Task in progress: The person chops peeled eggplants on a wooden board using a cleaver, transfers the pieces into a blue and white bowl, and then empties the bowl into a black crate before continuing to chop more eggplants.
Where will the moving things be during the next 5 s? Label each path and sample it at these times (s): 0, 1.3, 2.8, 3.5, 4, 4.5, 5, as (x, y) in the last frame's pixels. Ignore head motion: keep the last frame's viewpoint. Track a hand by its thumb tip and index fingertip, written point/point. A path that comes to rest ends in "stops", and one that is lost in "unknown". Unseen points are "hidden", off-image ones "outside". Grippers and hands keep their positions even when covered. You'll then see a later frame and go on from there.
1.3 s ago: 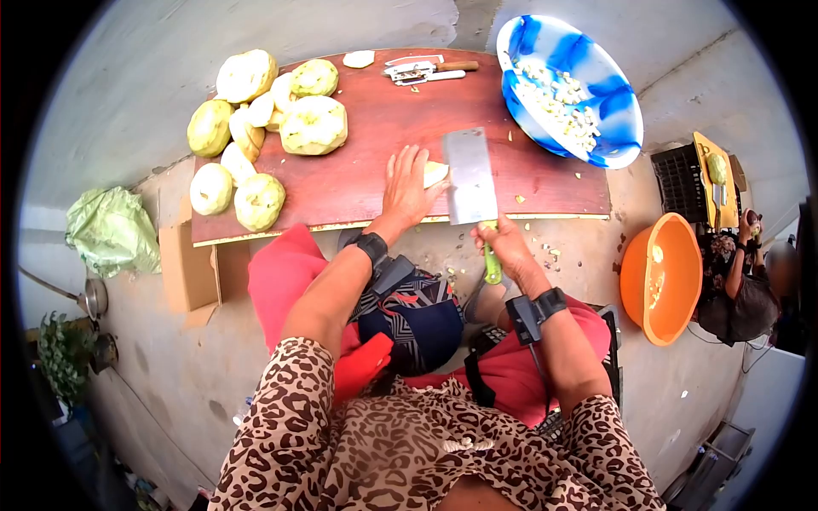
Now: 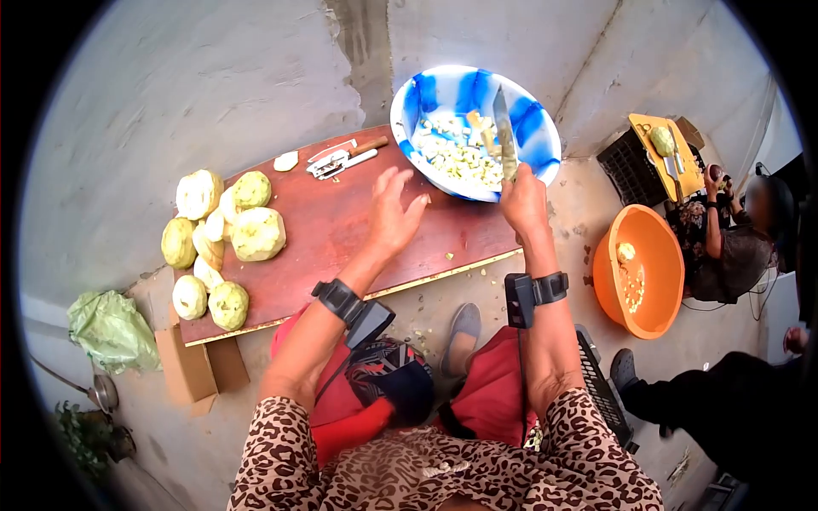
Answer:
cleaver with green handle: (505, 138) (316, 231) (309, 197) (318, 205) (358, 227) (356, 245) (354, 243)
stack of peeled eggplant slices: (207, 244) (207, 244) (208, 242) (202, 218) (343, 250) stops
left hand: (423, 199)/(407, 170) (278, 246)/(268, 227) (216, 243)/(205, 241) (198, 224)/(203, 214) (340, 260)/(325, 248) (358, 272)/(338, 258) (345, 276)/(332, 247)
right hand: (507, 179)/(517, 174) (347, 272)/(352, 262) (336, 234)/(337, 224) (344, 244)/(349, 236) (380, 265)/(388, 260) (381, 290)/(383, 282) (377, 284)/(385, 280)

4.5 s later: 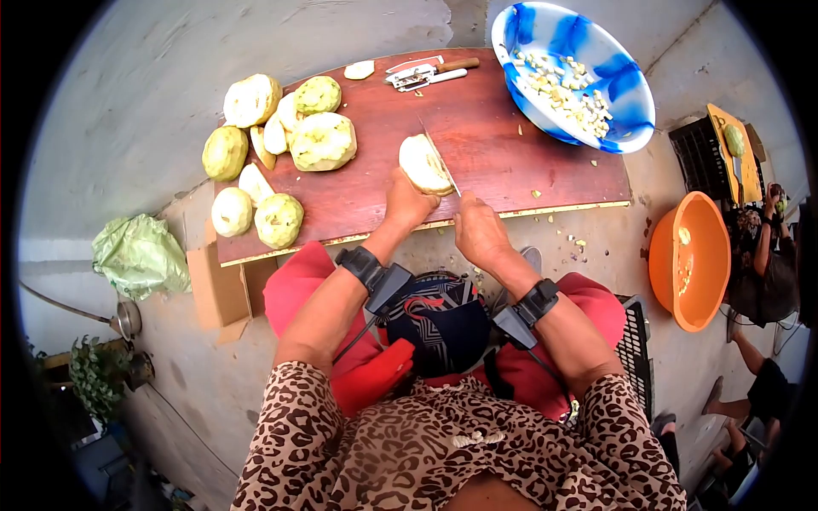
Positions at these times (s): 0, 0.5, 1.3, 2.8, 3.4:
cleaver with green handle: (442, 164) (440, 160) (445, 173) (433, 154) (427, 170)
stack of peeled eggplant slices: (424, 165) (424, 166) (431, 165) (420, 166) (406, 173)
left hand: (435, 195)/(413, 177) (421, 197)/(409, 164) (425, 187)/(427, 158) (424, 188)/(421, 160) (421, 189)/(417, 168)

